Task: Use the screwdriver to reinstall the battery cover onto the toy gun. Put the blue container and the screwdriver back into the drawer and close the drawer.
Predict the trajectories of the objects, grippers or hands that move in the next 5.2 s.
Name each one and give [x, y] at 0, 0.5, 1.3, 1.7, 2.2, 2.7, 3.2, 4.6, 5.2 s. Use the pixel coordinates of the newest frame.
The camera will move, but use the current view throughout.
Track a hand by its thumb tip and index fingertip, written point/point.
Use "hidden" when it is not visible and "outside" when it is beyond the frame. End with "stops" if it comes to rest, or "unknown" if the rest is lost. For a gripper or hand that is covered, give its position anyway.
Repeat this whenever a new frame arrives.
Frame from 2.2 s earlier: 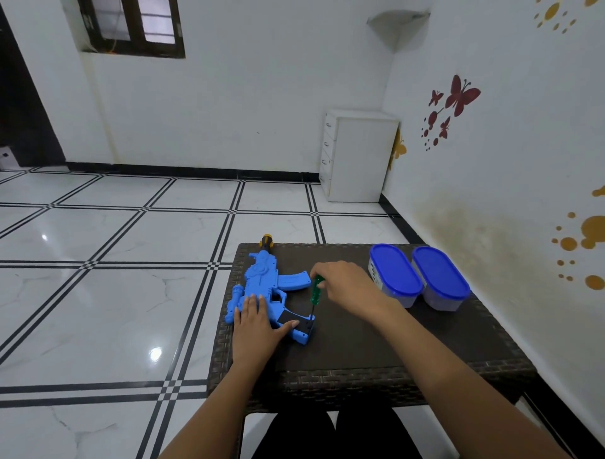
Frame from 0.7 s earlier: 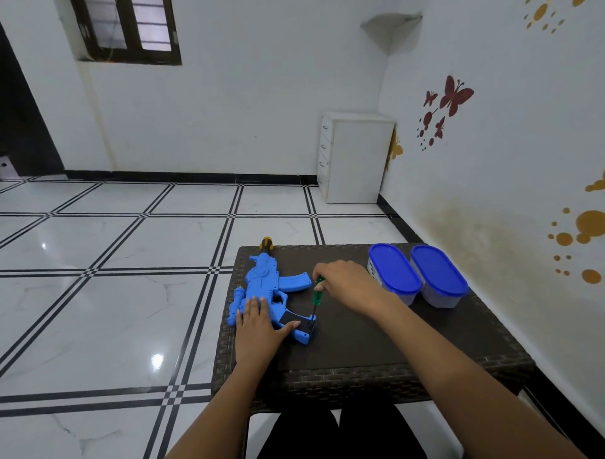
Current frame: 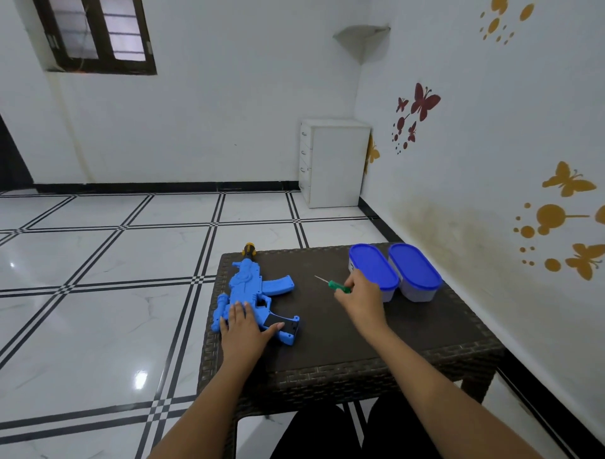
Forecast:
green-handled screwdriver: [334, 285] [323, 304] [318, 304] [333, 249] [328, 235] [341, 254] [355, 252] [282, 192] outside
oval container with blue lid: [374, 269] [374, 269] [374, 269] [374, 269] [371, 268] [365, 286] [370, 275] [289, 213] [101, 187]
oval container with blue lid: [414, 271] [414, 271] [414, 271] [414, 271] [414, 271] [414, 271] [410, 273] [350, 194] [184, 187]
left hand: [281, 319]/[244, 296] [292, 324]/[276, 309] [319, 272]/[311, 267] [336, 243]/[347, 242] [335, 236]/[339, 232] [351, 249]/[351, 252] [371, 239]/[362, 252] [288, 160]/[292, 179] [67, 119]/[75, 152]
right hand: [338, 289]/[346, 288] [326, 318]/[334, 305] [314, 298]/[317, 301] [335, 252]/[335, 246] [382, 237]/[387, 243] [379, 260]/[383, 262] [404, 240]/[407, 245] [368, 158]/[380, 158] [194, 147]/[191, 143]

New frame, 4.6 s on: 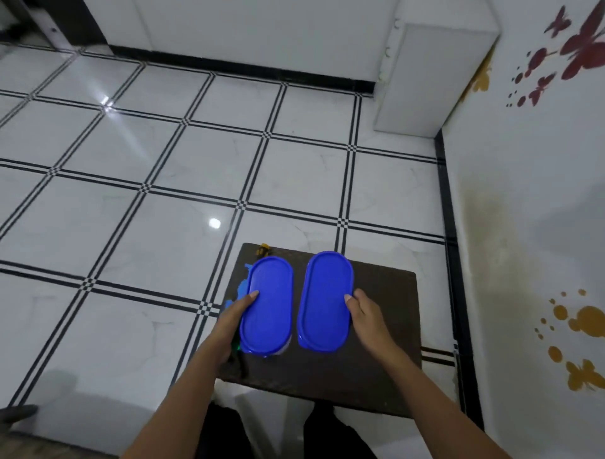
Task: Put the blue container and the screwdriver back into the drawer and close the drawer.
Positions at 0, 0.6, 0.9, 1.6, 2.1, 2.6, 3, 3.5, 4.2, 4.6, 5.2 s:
green-handled screwdriver: [238, 346] [55, 294] [36, 252] [121, 91] [192, 17] outside outside outside [362, 17] [361, 19] [355, 8]
oval container with blue lid: [268, 306] [118, 264] [98, 231] [157, 89] [217, 20] outside outside outside [372, 26] [372, 28] [366, 16]
oval container with blue lid: [326, 302] [183, 272] [162, 242] [202, 109] [246, 44] [295, 14] outside [354, 16] [369, 55] [371, 60] [357, 52]
left hand: [260, 295]/[265, 301] [89, 246]/[102, 261] [71, 211]/[83, 225] [146, 68]/[146, 82] outside/[212, 15] outside outside outside [376, 18]/[373, 23] [376, 21]/[373, 25] [367, 13]/[368, 13]
right hand: [345, 296]/[349, 311] [186, 263]/[178, 279] [162, 230]/[153, 243] [205, 92]/[200, 97] [251, 30]/[247, 32] [302, 1]/[300, 1] outside [363, 4]/[358, 11] [379, 44]/[378, 52] [380, 52]/[377, 55] [365, 46]/[362, 52]

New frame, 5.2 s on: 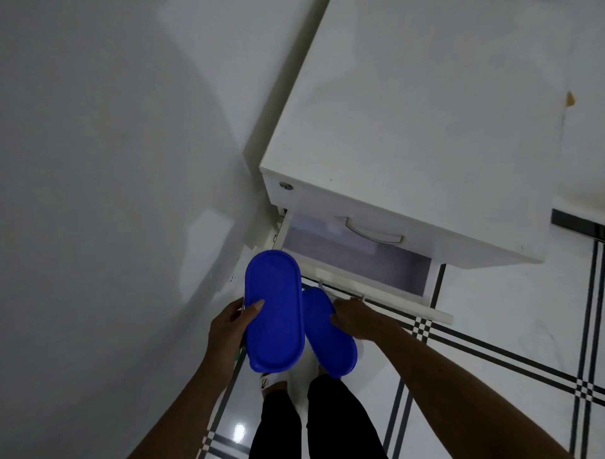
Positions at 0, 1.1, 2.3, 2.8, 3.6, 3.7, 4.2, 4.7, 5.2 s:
green-handled screwdriver: [240, 354] hidden [291, 287] [286, 288] [299, 261] stops
oval container with blue lid: [274, 310] [316, 301] [344, 273] [344, 259] stops
oval container with blue lid: [329, 332] [385, 287] [392, 279] stops
white drawer with metal handle: [348, 282] [322, 345] [322, 345] [322, 345] [322, 345] [322, 345] [322, 345] [330, 342] [342, 299]
left hand: [262, 304]/[261, 301] [308, 286]/[302, 293] [303, 268]/[298, 276] [292, 277]/[294, 266] [275, 280]/[273, 279] [273, 281]/[270, 280] [268, 300]/[263, 299] [275, 307]/[284, 310] [281, 253]/[297, 263]
right hand: [332, 313]/[338, 320] [402, 285]/[399, 295] [359, 286]/[358, 295] [347, 273]/[352, 280] [301, 255]/[301, 261] [301, 258]/[303, 260] [312, 272]/[318, 276] [387, 362]/[384, 373] [404, 320]/[404, 330]

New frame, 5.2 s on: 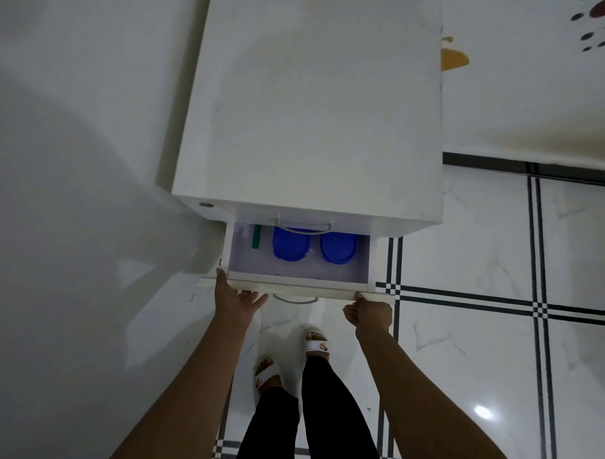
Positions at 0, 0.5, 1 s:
white drawer with metal handle: [297, 291] [302, 246] [304, 236]
left hand: [225, 265]/[246, 269] [216, 228]/[241, 243] [220, 213]/[250, 221]
right hand: [354, 297]/[353, 306] [365, 257]/[365, 256] [368, 249]/[371, 243]

